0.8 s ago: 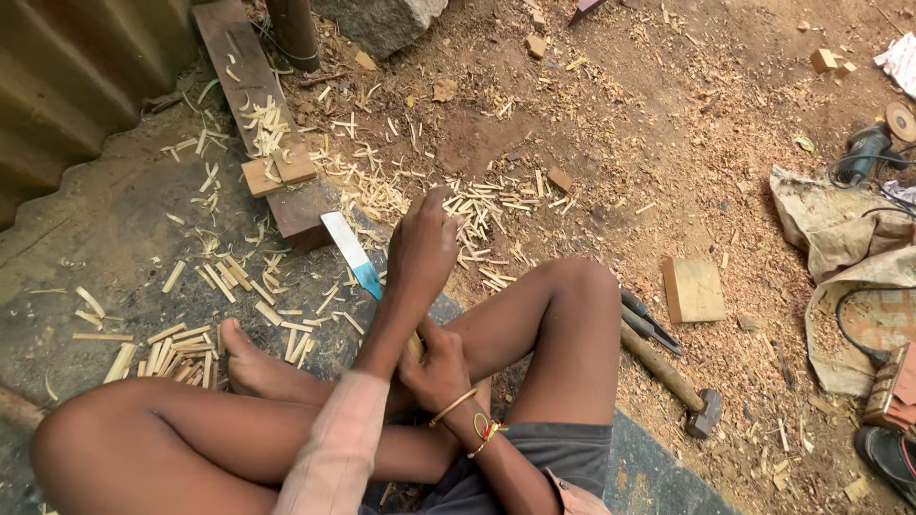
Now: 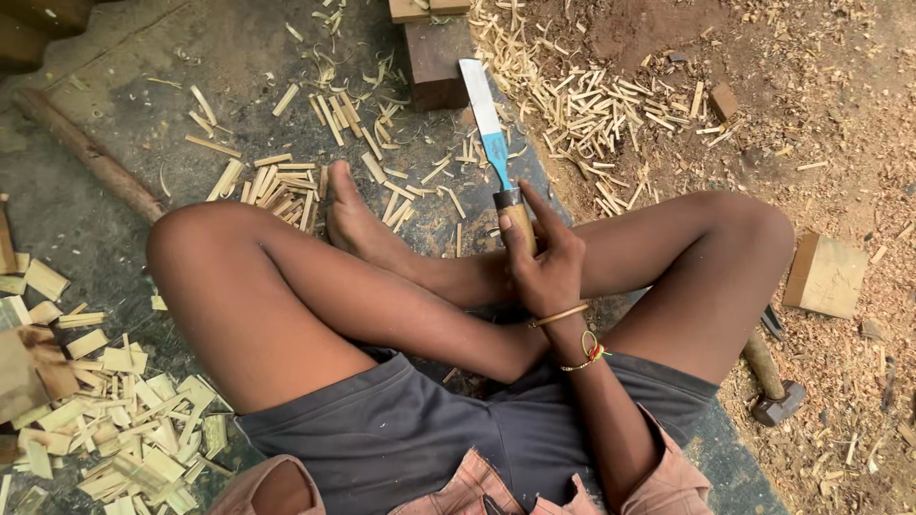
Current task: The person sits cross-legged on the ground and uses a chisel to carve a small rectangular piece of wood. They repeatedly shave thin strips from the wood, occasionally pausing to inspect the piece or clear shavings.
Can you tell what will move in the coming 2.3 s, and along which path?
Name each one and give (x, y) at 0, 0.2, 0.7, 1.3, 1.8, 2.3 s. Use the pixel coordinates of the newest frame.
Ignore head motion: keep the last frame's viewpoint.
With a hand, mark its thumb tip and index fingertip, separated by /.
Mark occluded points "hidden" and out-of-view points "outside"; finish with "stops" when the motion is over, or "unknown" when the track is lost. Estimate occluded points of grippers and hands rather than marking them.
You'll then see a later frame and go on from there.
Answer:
blue-bladed chisel with wooden handle: (495, 150) (489, 143) (508, 152) (516, 151) (515, 151) (506, 143)
small thin wood strip: hidden hidden hidden hidden (369, 111) (453, 83)
left hand: (383, 182)/(383, 131) (359, 173)/(359, 125) (313, 45)/(304, 15) (343, 112)/(341, 88) (363, 107)/(364, 93) (436, 98)/(434, 72)

